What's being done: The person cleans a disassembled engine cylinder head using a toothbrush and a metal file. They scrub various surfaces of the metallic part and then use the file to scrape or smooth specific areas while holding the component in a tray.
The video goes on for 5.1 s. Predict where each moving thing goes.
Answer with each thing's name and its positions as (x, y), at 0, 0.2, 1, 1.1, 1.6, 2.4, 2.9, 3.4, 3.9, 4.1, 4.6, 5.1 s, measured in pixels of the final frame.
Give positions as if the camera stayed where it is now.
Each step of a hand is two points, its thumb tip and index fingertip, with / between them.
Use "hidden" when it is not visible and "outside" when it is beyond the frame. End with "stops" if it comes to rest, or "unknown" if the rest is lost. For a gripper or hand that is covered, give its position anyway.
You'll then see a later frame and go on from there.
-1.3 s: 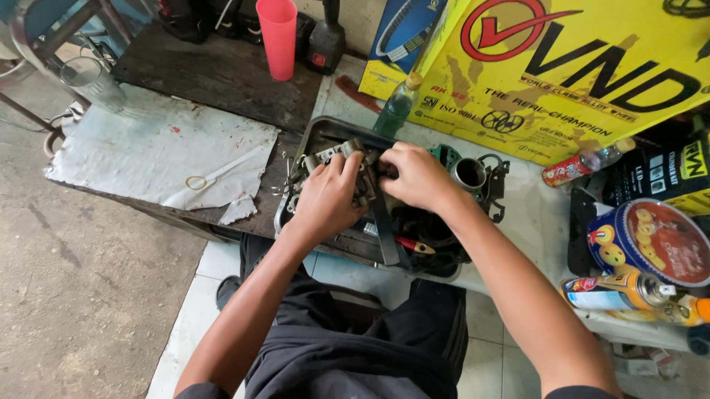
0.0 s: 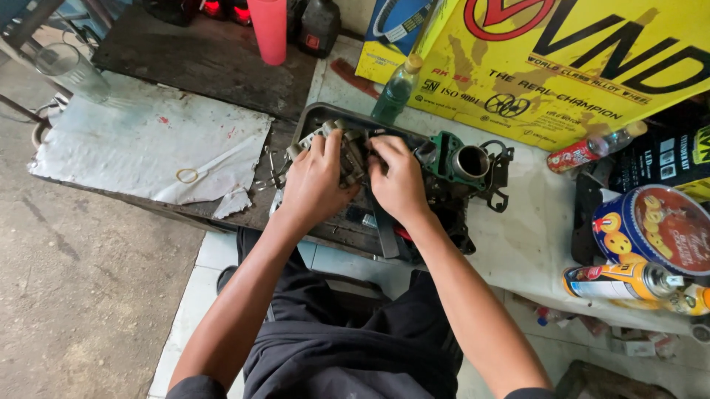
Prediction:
left hand: (355, 189)/(337, 133) (356, 190)/(337, 133) (356, 186)/(334, 132) (355, 187)/(335, 133) (355, 193)/(338, 136) (355, 196)/(347, 139) (356, 196)/(350, 139) (355, 200)/(348, 140) (350, 195)/(337, 137) stops
right hand: (370, 160)/(364, 148) (370, 158)/(365, 144) (371, 160)/(362, 135) (369, 158)/(360, 133) (370, 166)/(373, 153) (381, 165)/(382, 159) (378, 174)/(384, 163) (380, 170)/(380, 165) (371, 161)/(370, 160) (370, 162)/(370, 161) (370, 157)/(374, 154) (370, 149)/(372, 146)

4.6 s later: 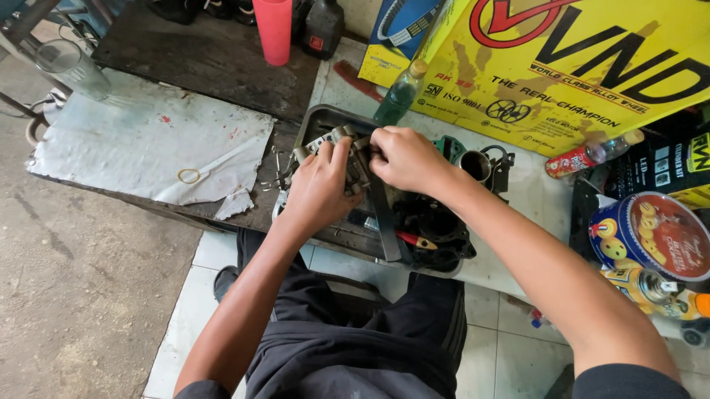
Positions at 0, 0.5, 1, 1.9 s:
small dark piece of sandpaper: (375, 151) (378, 148) (387, 147) (383, 188)
right hand: (376, 160)/(380, 156) (376, 152)/(379, 149) (382, 148)/(383, 150) (389, 213)/(388, 207)

